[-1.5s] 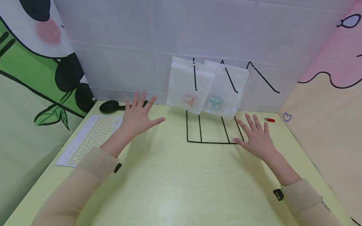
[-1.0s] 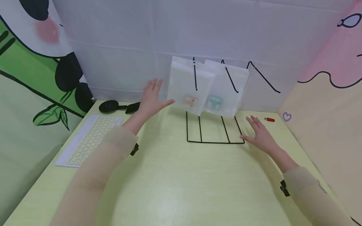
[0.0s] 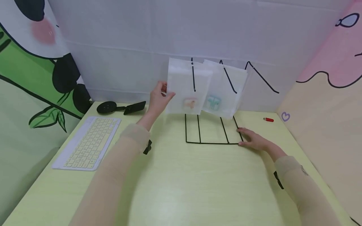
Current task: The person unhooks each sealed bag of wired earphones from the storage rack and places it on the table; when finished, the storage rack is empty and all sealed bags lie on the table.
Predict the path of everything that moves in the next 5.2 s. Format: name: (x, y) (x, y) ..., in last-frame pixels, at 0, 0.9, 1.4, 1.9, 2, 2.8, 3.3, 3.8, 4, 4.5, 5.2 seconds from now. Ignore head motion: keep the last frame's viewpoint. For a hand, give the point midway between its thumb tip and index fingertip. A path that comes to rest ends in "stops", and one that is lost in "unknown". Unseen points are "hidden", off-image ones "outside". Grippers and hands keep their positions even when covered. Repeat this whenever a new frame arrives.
sealed bag with pink earphones: (188, 87) (185, 91) (183, 93) (182, 96) (181, 97) (181, 106) (176, 116) (167, 121) (160, 124) (146, 124) (138, 130)
left hand: (167, 89) (169, 94) (170, 95) (170, 98) (170, 99) (167, 109) (161, 119) (150, 124) (143, 125) (128, 122) (117, 120)

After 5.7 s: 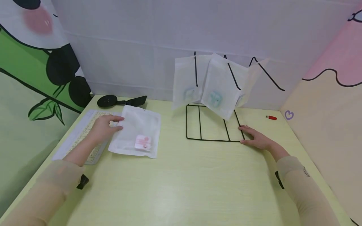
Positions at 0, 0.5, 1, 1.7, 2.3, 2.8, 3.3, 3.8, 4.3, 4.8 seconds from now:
left hand: (119, 123) (120, 129) (120, 131) (132, 116) (158, 99) (169, 83) (174, 79) (176, 83) stops

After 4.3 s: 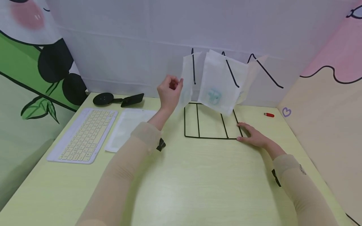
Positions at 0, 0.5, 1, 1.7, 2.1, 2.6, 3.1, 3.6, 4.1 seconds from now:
large sealed bag with blue earphones: (189, 80) (188, 84) (184, 89) (183, 97) (183, 102) (181, 109) (175, 117) (165, 123) (152, 136)
left hand: (175, 81) (173, 82) (173, 84) (174, 90) (173, 94) (171, 100) (163, 105) (151, 110) (130, 119)

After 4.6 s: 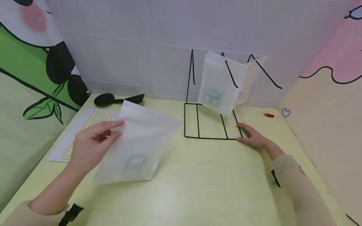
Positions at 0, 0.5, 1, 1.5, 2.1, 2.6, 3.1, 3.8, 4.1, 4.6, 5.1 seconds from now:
large sealed bag with blue earphones: (137, 144) (118, 156) (113, 169) (113, 185) (114, 192) (115, 186) (113, 189) (103, 181) stops
left hand: (118, 129) (102, 141) (94, 152) (96, 166) (100, 175) (102, 167) (100, 174) (109, 152) (133, 135) (171, 112) (189, 96)

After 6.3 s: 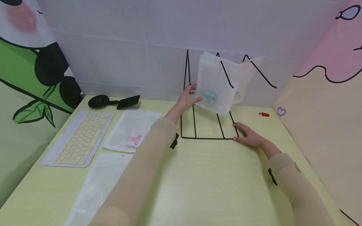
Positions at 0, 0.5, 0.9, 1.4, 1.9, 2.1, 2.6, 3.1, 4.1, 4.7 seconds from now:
sealed bag with teal earphones: (217, 83) (216, 83) (214, 83) (213, 85) (212, 88) (211, 88) (211, 90) (211, 91) (211, 98) (211, 104)
left hand: (195, 91) (193, 92) (195, 94) (195, 96) (197, 99) (196, 99) (193, 98) (193, 100) (193, 106) (193, 111)

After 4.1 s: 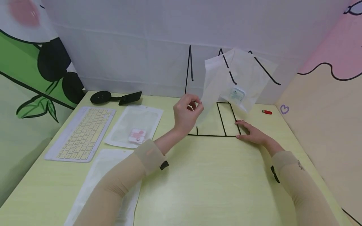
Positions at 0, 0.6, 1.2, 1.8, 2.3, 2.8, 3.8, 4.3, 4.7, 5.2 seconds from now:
sealed bag with teal earphones: (214, 95) (214, 101) (213, 107) (209, 109) (193, 111) (185, 125) (175, 151) (176, 161) (173, 165) (171, 167)
left hand: (195, 103) (195, 108) (192, 112) (188, 112) (174, 115) (166, 120) (159, 141) (157, 154) (153, 163) (150, 167)

